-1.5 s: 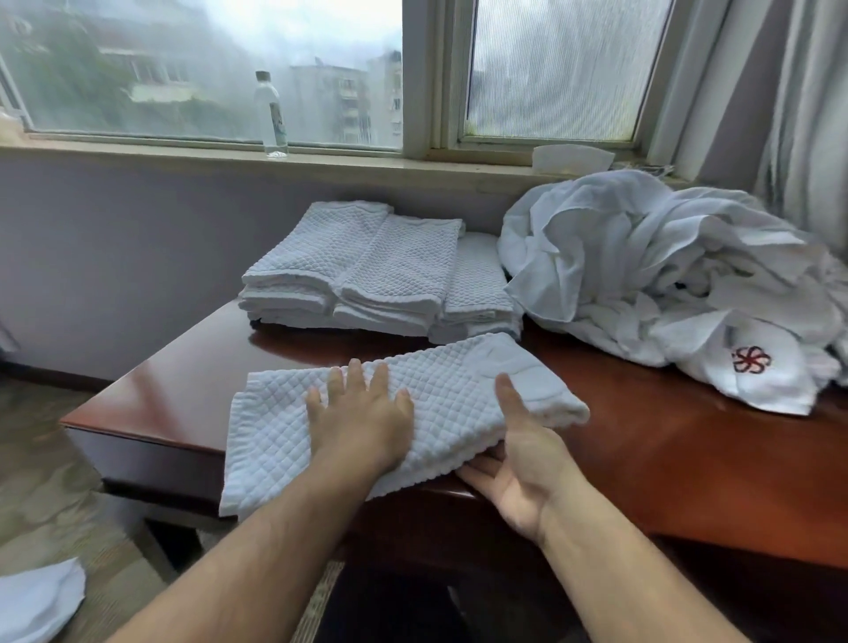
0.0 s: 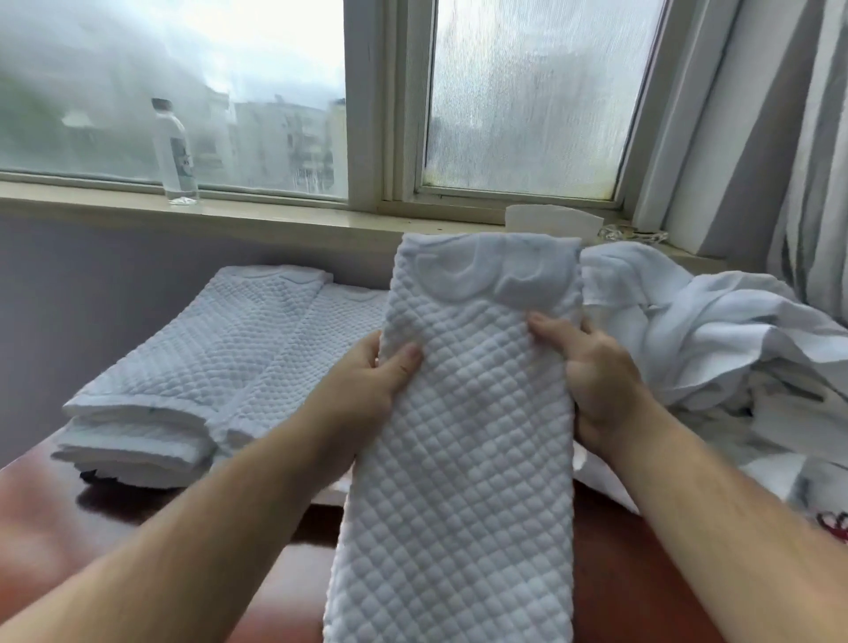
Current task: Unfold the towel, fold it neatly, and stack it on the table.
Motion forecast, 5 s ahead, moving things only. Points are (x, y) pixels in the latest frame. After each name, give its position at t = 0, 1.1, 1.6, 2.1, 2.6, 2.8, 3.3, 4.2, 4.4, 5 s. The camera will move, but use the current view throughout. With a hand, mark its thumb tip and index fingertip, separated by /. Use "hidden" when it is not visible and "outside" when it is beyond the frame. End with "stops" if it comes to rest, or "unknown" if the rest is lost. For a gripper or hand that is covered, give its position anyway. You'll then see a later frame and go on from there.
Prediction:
white quilted towel: (466, 444) (467, 378) (478, 352) (466, 372) (466, 386) (466, 388) (456, 389) (457, 371) stops
left hand: (418, 341)/(426, 342) (434, 346)/(406, 312) (421, 350)/(421, 312) (439, 326)/(425, 299) (443, 341)/(434, 306) (436, 335)/(425, 305) (385, 306)/(370, 289) (353, 392)/(345, 376) (408, 392)/(407, 406) (667, 482)/(652, 427)
right hand: (530, 318)/(517, 305) (481, 308)/(493, 305) (502, 326)/(498, 324) (491, 307)/(485, 293) (511, 312)/(499, 305) (496, 316)/(496, 307) (416, 304)/(420, 290) (459, 396)/(453, 373) (545, 445)/(544, 458) (745, 494)/(736, 491)

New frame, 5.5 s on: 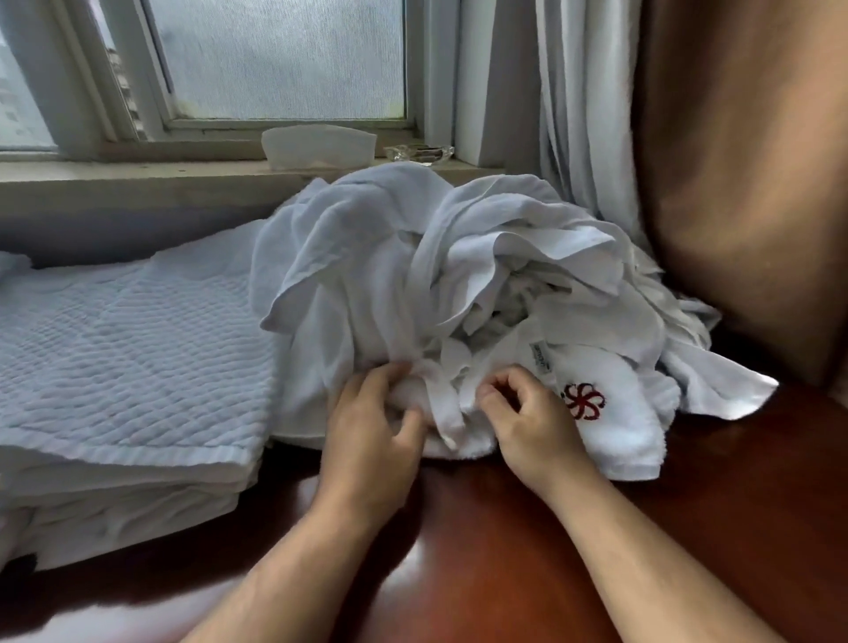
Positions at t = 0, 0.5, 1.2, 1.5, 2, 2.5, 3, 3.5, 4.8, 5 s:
plain white terry towel: (344, 239) (344, 239) (351, 234) (361, 240) (376, 255) (353, 266) (321, 214) (449, 425) (493, 398) (480, 405)
left hand: (412, 407)/(406, 362) (400, 366)/(360, 298) (321, 290)/(313, 294) (362, 342)/(381, 270) (448, 390)/(473, 332) (376, 430)/(364, 371) (149, 352)/(210, 340) (293, 359)/(319, 337) (459, 338)/(440, 304) (408, 374)/(429, 393)
right hand: (479, 388)/(478, 402) (486, 377)/(478, 353) (467, 365)/(441, 359) (481, 354)/(429, 362) (523, 333)/(440, 344) (362, 259)/(355, 310) (291, 17)/(268, 48) (566, 346)/(514, 407) (574, 355)/(535, 362) (576, 366)/(571, 410)

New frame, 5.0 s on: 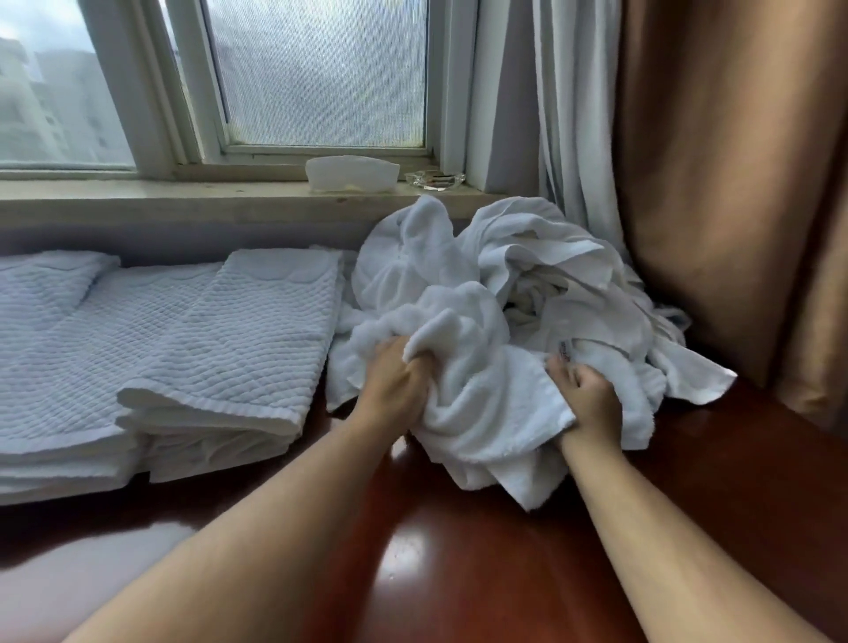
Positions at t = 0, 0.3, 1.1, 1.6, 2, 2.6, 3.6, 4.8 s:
plain white terry towel: (477, 391) (461, 472) (441, 592) (387, 620) (412, 639) outside outside outside
left hand: (419, 357)/(435, 373) (365, 386)/(380, 404) (335, 587)/(310, 557) (228, 443)/(252, 446) (276, 611)/(311, 503) (188, 398)/(206, 387) outside/(79, 497) (410, 574)/(419, 528)
right hand: (552, 358)/(547, 393) (521, 397)/(506, 410) (466, 568)/(458, 511) (406, 616)/(342, 548) (388, 558)/(344, 492) (358, 585)/(380, 587) (271, 578)/(279, 547) (540, 550)/(520, 544)

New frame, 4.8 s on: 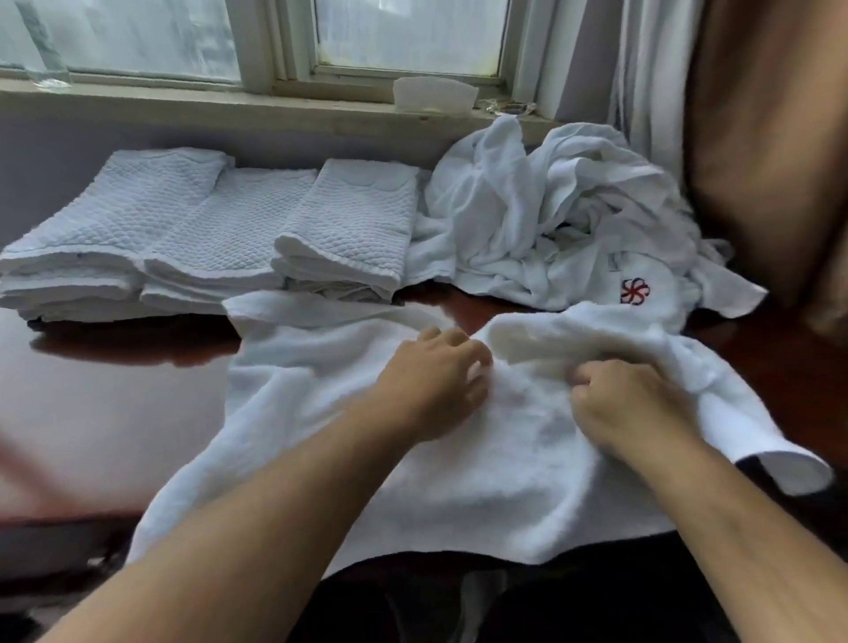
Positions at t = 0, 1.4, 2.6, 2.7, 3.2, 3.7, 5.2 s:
plain white terry towel: (484, 444) (489, 444) (503, 434) (509, 432) (503, 431) (502, 433) (508, 472)
left hand: (490, 375)/(494, 354) (486, 377)/(498, 333) (524, 330)/(528, 287) (533, 332)/(535, 288) (536, 320)/(525, 320) (537, 313)/(530, 319) (639, 433)/(659, 397)
right hand: (584, 378)/(565, 382) (588, 338)/(605, 325) (692, 309)/(683, 333) (714, 313)/(702, 343) (700, 315)/(713, 333) (718, 372)/(749, 374) (808, 359)/(789, 377)

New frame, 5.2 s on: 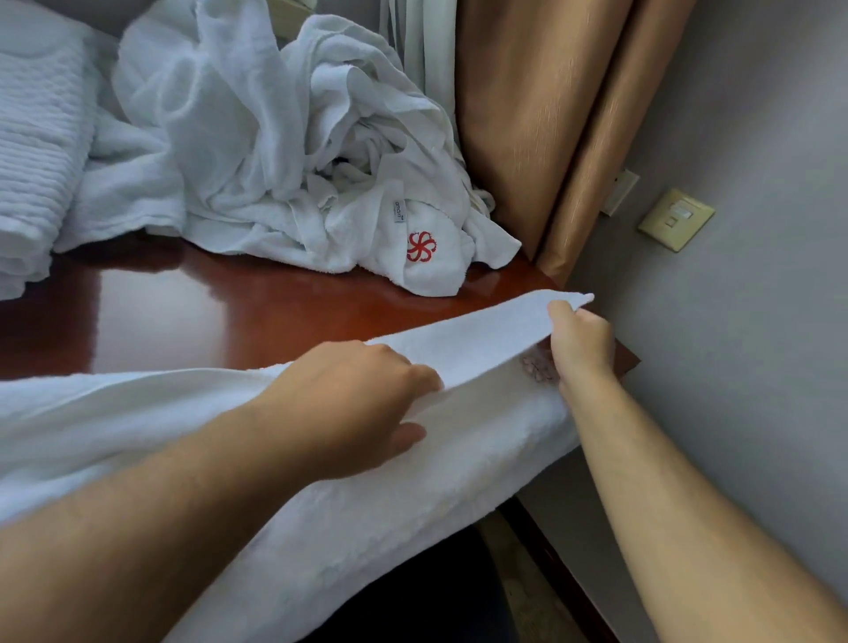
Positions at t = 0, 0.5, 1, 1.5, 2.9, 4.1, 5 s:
plain white terry towel: (292, 497) (287, 510) (281, 519) (273, 517) (294, 470) (143, 559) (109, 594)
left hand: (437, 420)/(452, 373) (439, 437)/(457, 390) (439, 446)/(472, 438) (428, 441)/(436, 383) (384, 376)/(385, 347) outside outside
right hand: (553, 309)/(541, 326) (538, 338)/(538, 369) (577, 364)/(586, 362) (484, 345)/(510, 346) (528, 304)/(534, 289) (9, 394)/outside outside

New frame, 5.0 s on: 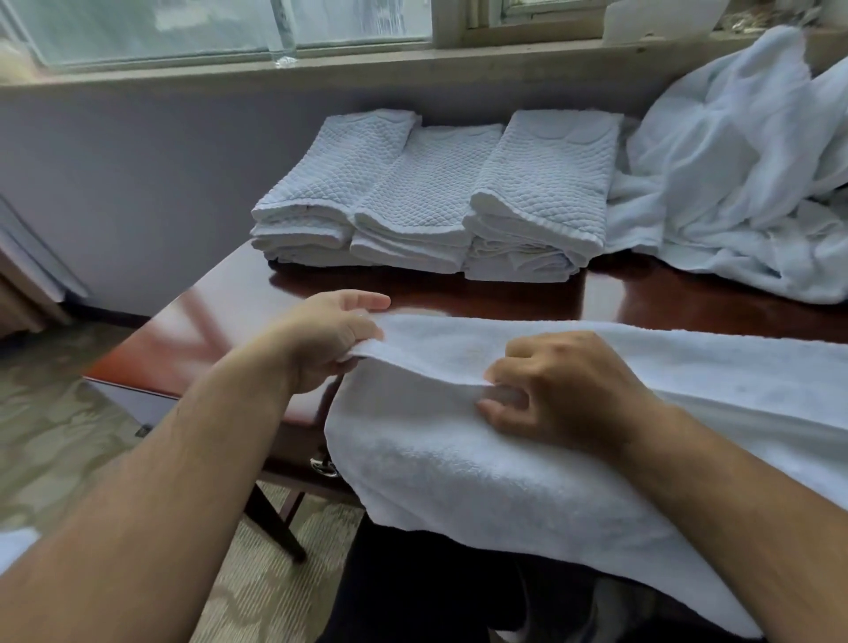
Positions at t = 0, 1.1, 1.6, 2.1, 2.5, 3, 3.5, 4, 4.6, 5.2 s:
plain white terry towel: (676, 431) (701, 436) (664, 429) (664, 429) (664, 429) (644, 438) (814, 494) (833, 455) (760, 394) (733, 385)
left hand: (381, 337)/(391, 304) (473, 367)/(445, 317) (489, 336)/(497, 290) (739, 420)/(740, 351) (752, 418)/(753, 353) outside outside outside outside/(820, 332) (543, 397)/(540, 359)
right hand: (483, 392)/(510, 392) (541, 365)/(592, 325) (682, 335)/(712, 325) (817, 362)/outside outside outside outside outside outside (575, 402)/(583, 348)

